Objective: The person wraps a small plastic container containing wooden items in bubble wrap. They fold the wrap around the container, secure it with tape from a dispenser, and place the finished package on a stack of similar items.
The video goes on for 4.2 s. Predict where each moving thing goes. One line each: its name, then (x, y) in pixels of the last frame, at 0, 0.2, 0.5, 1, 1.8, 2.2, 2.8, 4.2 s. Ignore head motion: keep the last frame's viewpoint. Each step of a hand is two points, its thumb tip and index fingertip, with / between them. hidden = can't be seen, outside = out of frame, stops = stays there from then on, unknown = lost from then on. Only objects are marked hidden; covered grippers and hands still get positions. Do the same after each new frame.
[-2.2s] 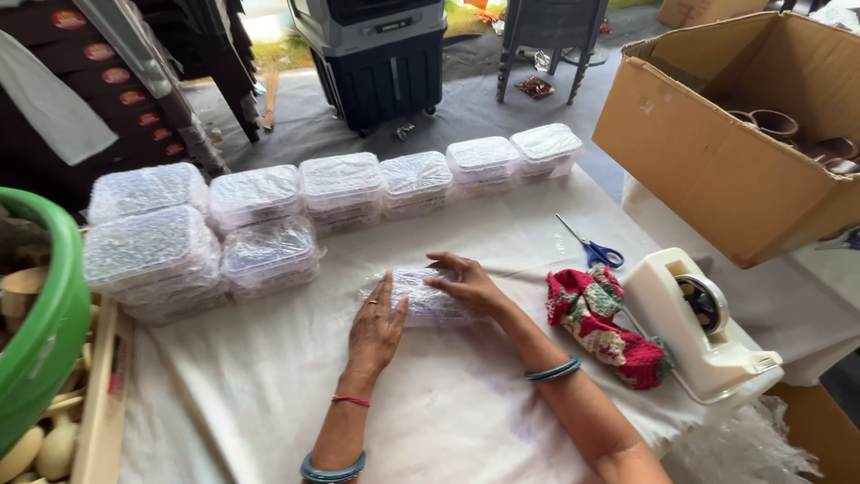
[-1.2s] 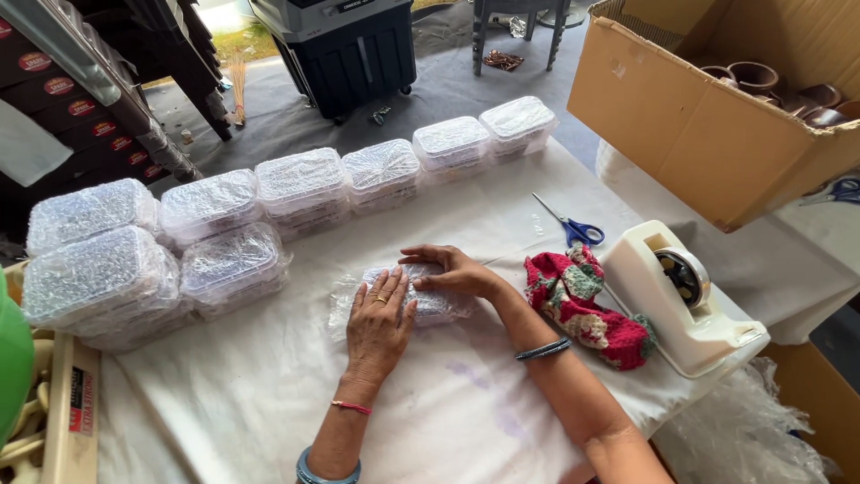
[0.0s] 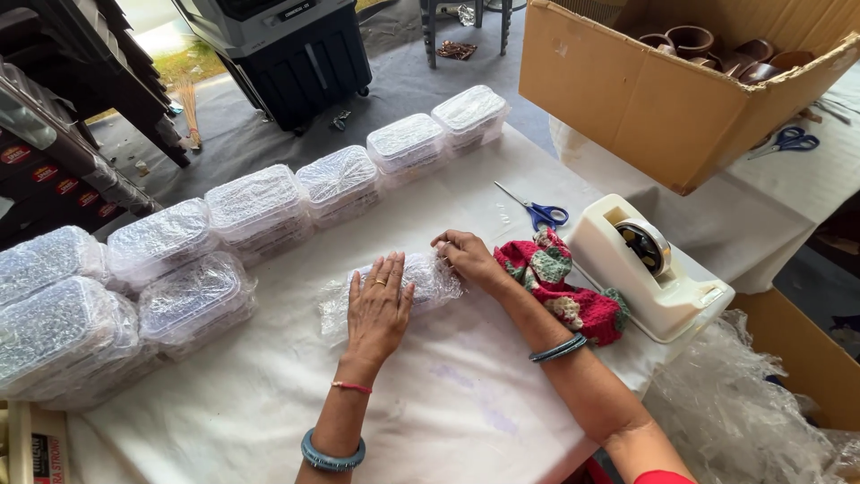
small plastic container in bubble wrap: (408, 285) (409, 282) (406, 284) (374, 265) (384, 284) (377, 288) (374, 289) (372, 300)
left hand: (415, 287)/(403, 254) (411, 280)/(396, 250) (417, 273)/(386, 240) (378, 255)/(353, 249) (374, 263)/(365, 247) (367, 263)/(359, 252) (365, 265)/(360, 259) (356, 280)/(357, 266)
right hand: (437, 245)/(431, 247) (423, 272)/(427, 231) (425, 277)/(428, 226) (422, 247)/(428, 208) (411, 262)/(407, 247) (393, 259)/(396, 257) (383, 258)/(372, 231) (381, 266)/(379, 260)

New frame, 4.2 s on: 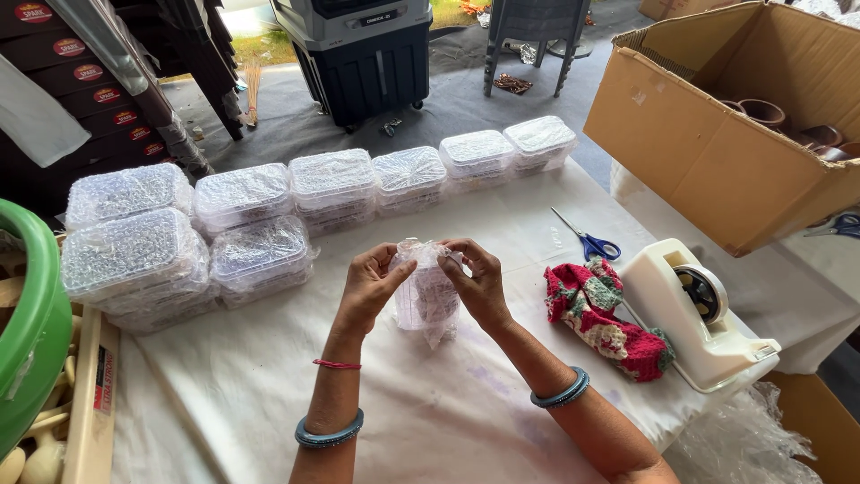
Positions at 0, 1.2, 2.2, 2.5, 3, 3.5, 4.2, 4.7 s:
right hand: (441, 258)/(439, 253) (441, 260)/(445, 253) (445, 260)/(437, 251) (435, 260)/(438, 254) (426, 258)/(429, 254) (439, 259)/(434, 258) (430, 285)/(430, 276) (440, 270)/(447, 237)

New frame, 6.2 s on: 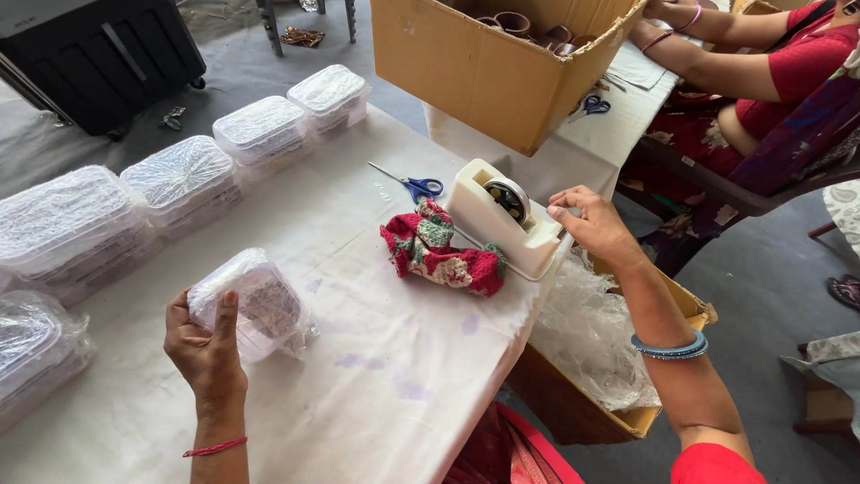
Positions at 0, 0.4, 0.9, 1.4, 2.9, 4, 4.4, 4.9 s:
piece of clear tape: hidden (542, 215) (558, 221) (575, 242) (244, 278) (234, 283) (237, 283) (248, 285)
right hand: (551, 210)/(552, 209) (552, 222)/(548, 224) (569, 215)/(574, 222) (582, 242)/(580, 245) (246, 270)/(257, 277) (245, 271)/(233, 270) (250, 275)/(241, 271) (254, 289)/(261, 268)

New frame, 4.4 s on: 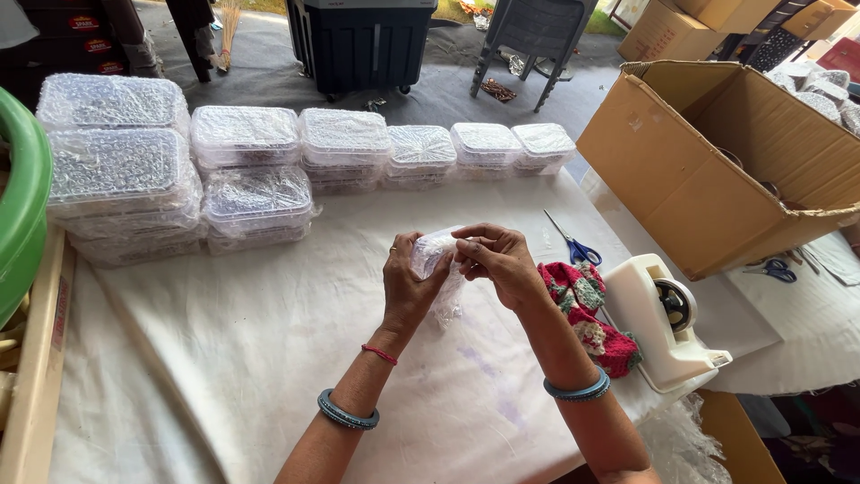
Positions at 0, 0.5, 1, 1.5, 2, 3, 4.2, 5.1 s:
small plastic container in bubble wrap: (439, 266) (440, 265) (437, 266) (437, 265) (439, 267) (445, 266) (442, 269) (427, 251)
left hand: (452, 255)/(425, 238) (450, 255)/(424, 238) (452, 255)/(423, 238) (449, 254)/(422, 238) (450, 253)/(423, 237) (456, 258)/(428, 237) (451, 260)/(424, 236) (407, 230)/(398, 219)
right hand: (466, 242)/(455, 235) (458, 253)/(466, 241) (452, 247)/(456, 229) (453, 243)/(451, 234) (451, 243)/(460, 231) (464, 259)/(470, 239) (443, 261)/(441, 229) (498, 249)/(475, 232)

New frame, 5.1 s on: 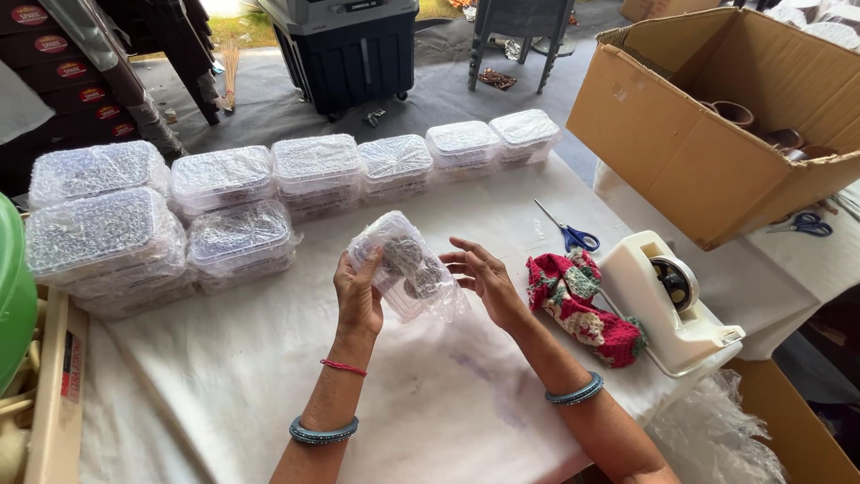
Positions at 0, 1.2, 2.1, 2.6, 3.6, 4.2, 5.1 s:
small plastic container in bubble wrap: (402, 266) (435, 288) (435, 279) (434, 282) (446, 284) (438, 287) (437, 291)
left hand: (377, 249)/(370, 239) (434, 283)/(423, 250) (436, 290)/(421, 256) (439, 285)/(425, 258) (429, 274)/(420, 275) (425, 275)/(419, 249) (435, 291)/(420, 238)
right hand: (471, 254)/(451, 240) (465, 281)/(476, 226) (477, 263)/(468, 237) (455, 284)/(445, 258) (451, 279)/(451, 270) (450, 280)/(449, 268) (447, 286)/(443, 271)

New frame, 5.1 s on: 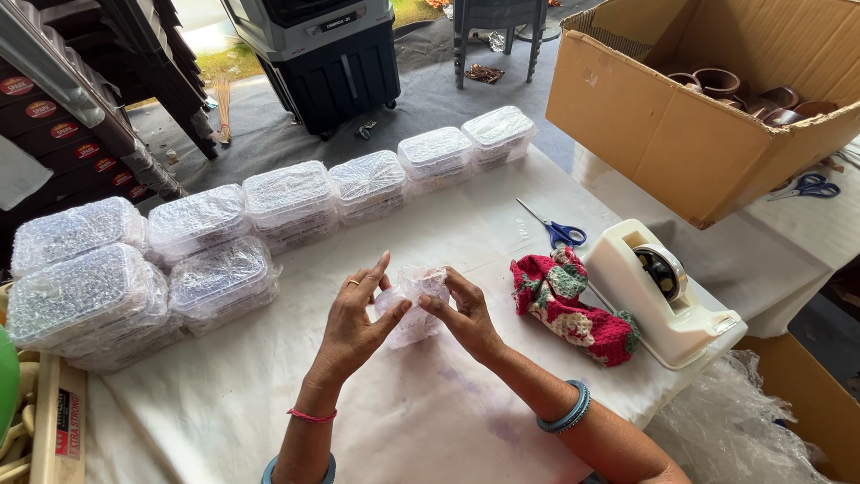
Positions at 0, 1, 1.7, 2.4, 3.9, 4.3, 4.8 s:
left hand: (411, 308)/(390, 255) (395, 281)/(391, 281) (418, 313)/(407, 272) (412, 304)/(412, 287) (406, 301)/(392, 275) stops
right hand: (421, 301)/(418, 285) (425, 300)/(416, 282) (430, 294)/(418, 278) (426, 298)/(411, 290) (415, 310)/(429, 321) (416, 294)/(417, 263) (412, 298)/(417, 265)

